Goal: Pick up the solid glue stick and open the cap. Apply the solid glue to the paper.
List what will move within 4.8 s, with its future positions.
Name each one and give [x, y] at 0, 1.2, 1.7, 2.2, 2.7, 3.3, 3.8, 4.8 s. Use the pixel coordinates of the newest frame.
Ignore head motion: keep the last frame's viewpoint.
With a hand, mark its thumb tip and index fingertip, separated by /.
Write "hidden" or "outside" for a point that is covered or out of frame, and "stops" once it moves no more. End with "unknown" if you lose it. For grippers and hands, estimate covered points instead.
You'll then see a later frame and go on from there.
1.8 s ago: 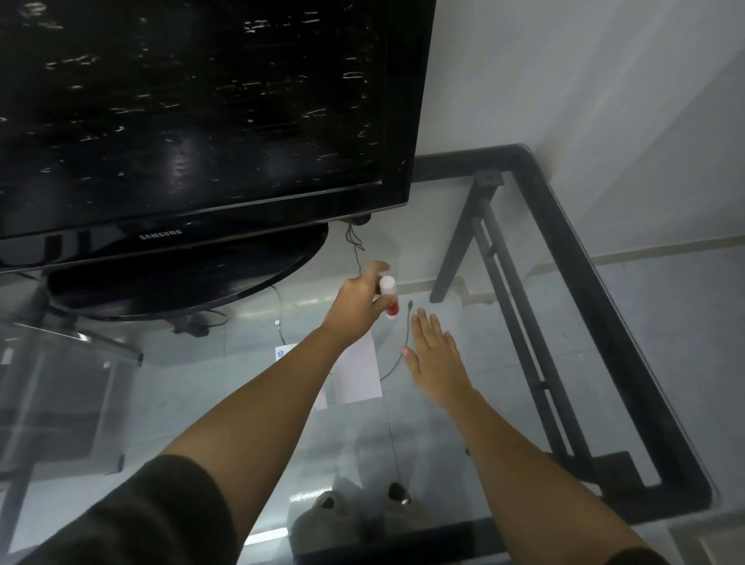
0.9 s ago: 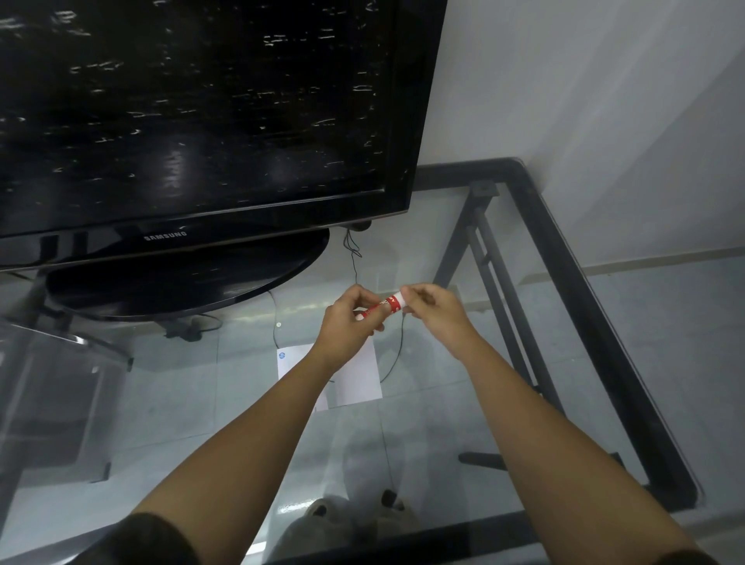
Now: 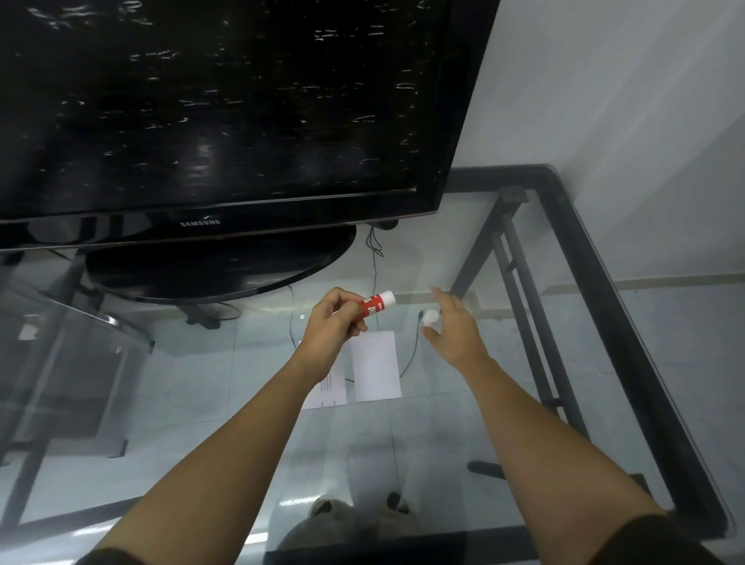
red and white glue stick: [372, 305] [364, 296] [365, 298] [361, 293] [352, 292] [347, 288] [341, 328] [356, 375]
left hand: [357, 305]/[365, 304] [336, 305]/[340, 304] [354, 322]/[342, 304] [345, 325]/[337, 304] [335, 321]/[324, 308] [331, 307]/[334, 291] [324, 336]/[327, 326] [365, 385]/[360, 378]
right hand: [423, 323]/[434, 290] [373, 284]/[365, 283] [378, 282]/[370, 280] [374, 279]/[371, 275] [362, 277]/[359, 279] [358, 282]/[359, 273] [387, 383]/[391, 348] [383, 390]/[391, 349]

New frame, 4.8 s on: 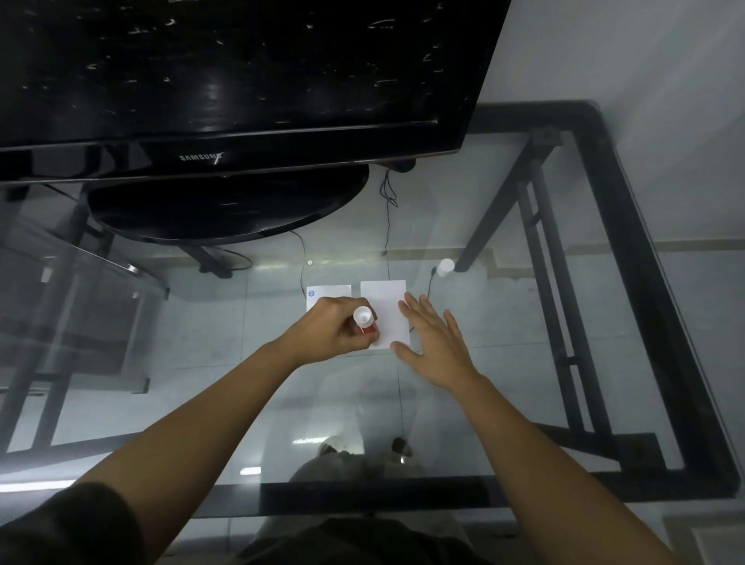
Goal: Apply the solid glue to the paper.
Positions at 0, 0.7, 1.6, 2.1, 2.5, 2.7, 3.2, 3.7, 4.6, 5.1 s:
red and white glue stick: [364, 322] [363, 313] [361, 271] [371, 286] [377, 314] [375, 277] [381, 275] [389, 270] [386, 310] [393, 311]
left hand: [374, 333]/[369, 325] [374, 328]/[369, 319] [374, 284]/[368, 278] [381, 298]/[372, 292] [386, 326]/[377, 321] [387, 289]/[378, 282] [393, 288]/[383, 283] [400, 282]/[392, 277] [397, 321]/[389, 314] [403, 323]/[396, 315]
right hand: [392, 339]/[402, 298] [391, 340]/[401, 297] [392, 338]/[402, 298] [399, 335]/[402, 297] [398, 336]/[402, 298] [399, 335]/[403, 297] [399, 334]/[408, 293] [398, 334]/[416, 289] stops

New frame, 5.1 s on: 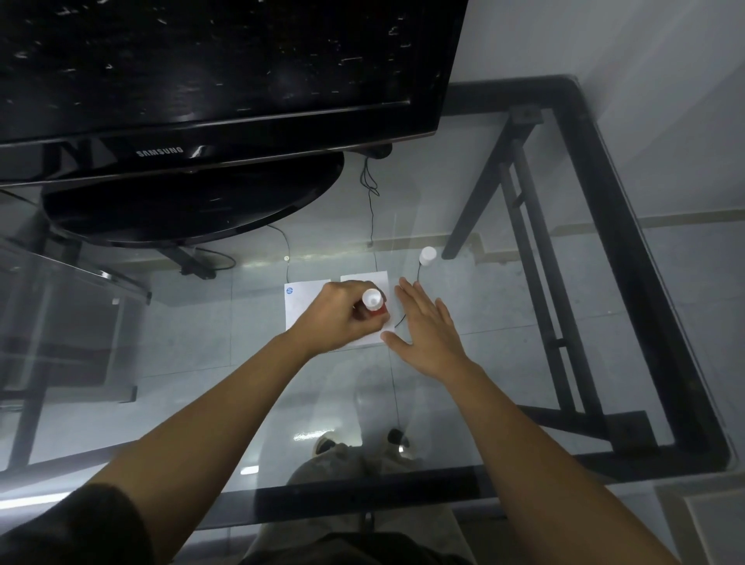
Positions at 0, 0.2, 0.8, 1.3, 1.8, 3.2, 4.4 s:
red and white glue stick: [374, 304] [368, 270] [364, 265] [365, 273] [353, 280] [333, 264] [364, 252]
left hand: [385, 316]/[378, 309] [380, 283]/[373, 274] [376, 277]/[368, 269] [376, 284]/[367, 277] [366, 294]/[358, 285] [348, 278]/[340, 270] [376, 269]/[364, 250]
right hand: [382, 328]/[397, 281] [382, 327]/[397, 282] [383, 328]/[398, 282] [383, 329]/[397, 282] [382, 329]/[398, 282] [382, 329]/[390, 285] [404, 309]/[415, 278]

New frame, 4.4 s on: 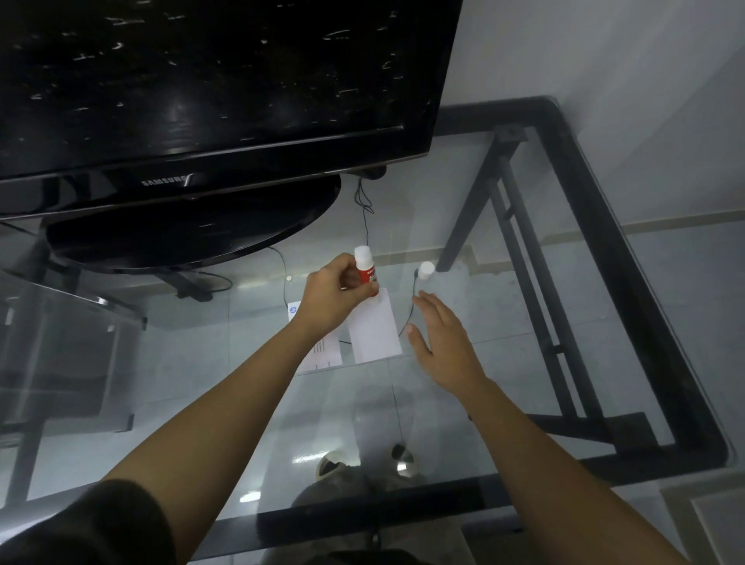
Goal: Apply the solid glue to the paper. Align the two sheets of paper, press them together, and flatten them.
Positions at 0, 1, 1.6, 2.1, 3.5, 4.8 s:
red and white glue stick: [365, 269] [405, 251] stops
blank white paper sheet: [372, 327] [372, 327] [375, 317] [378, 319] [403, 312] [357, 340]
printed paper sheet with blue logo: [321, 351] [321, 351] [321, 351] [321, 351] [354, 333] [348, 300]
left hand: [378, 286]/[365, 267] [401, 267]/[391, 239] [362, 313]/[350, 285] [366, 306]/[349, 290] [337, 335]/[333, 316] [331, 318]/[320, 308]
right hand: [407, 323]/[415, 292] [427, 313]/[444, 281] [391, 341]/[395, 306] [391, 340]/[397, 300] [422, 326]/[426, 308] [377, 310]/[379, 310]

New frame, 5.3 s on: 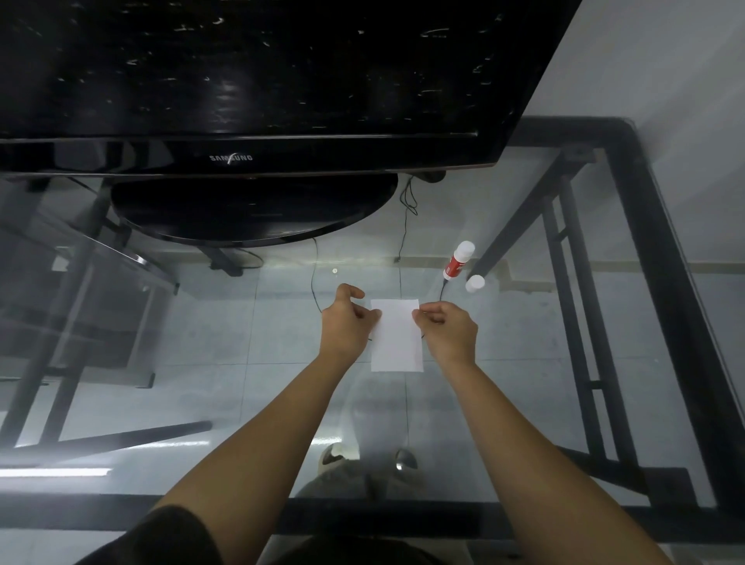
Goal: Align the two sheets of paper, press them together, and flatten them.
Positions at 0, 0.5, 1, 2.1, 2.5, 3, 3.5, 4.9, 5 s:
left hand: [374, 307]/[360, 296] [372, 306]/[360, 296] [372, 309]/[358, 296] [376, 337]/[366, 319] [397, 372]/[388, 322] [384, 345]/[377, 307] stops
right hand: [417, 309]/[420, 310] [418, 308]/[422, 308] [413, 311]/[424, 299] [405, 347]/[411, 306] [404, 347]/[412, 306] [405, 346]/[412, 305] [410, 389]/[409, 345] [410, 339]/[414, 299] [407, 337]/[417, 298]

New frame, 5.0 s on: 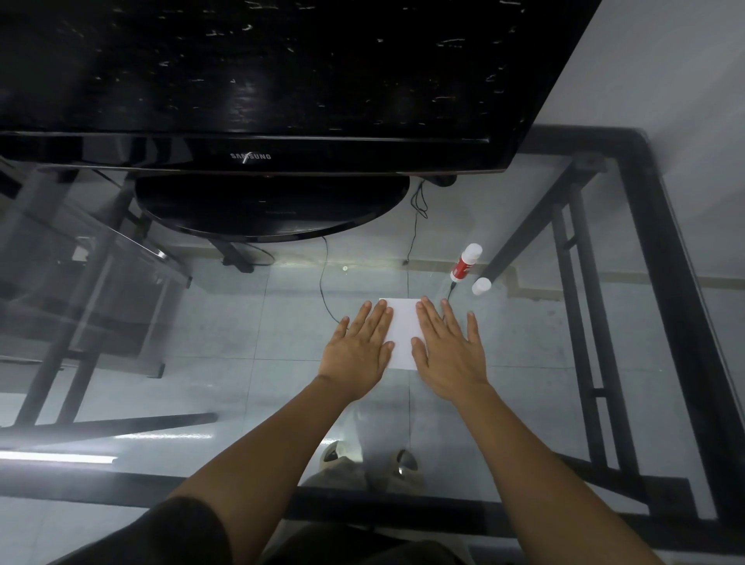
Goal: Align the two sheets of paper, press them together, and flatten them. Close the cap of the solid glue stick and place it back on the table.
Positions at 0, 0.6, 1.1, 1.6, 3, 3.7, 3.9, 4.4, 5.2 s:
red and white glue stick: [464, 263] [464, 263] [464, 263] [464, 263] [464, 263] [432, 265] [415, 291] [403, 297] [417, 273]
left hand: [390, 340]/[384, 304] [392, 348]/[392, 310] [380, 326]/[383, 292] [385, 334]/[386, 302] [433, 290]/[422, 263] [438, 272]/[436, 265] [405, 285]/[398, 293] [374, 279]/[392, 306] [386, 274]/[390, 297]
right hand: [413, 335]/[423, 298] [408, 350]/[424, 301] [407, 351]/[423, 301] [405, 349]/[422, 300] [453, 344]/[475, 311] [453, 335]/[474, 306] [439, 292]/[428, 302] [409, 288]/[401, 293] [423, 263]/[413, 267]

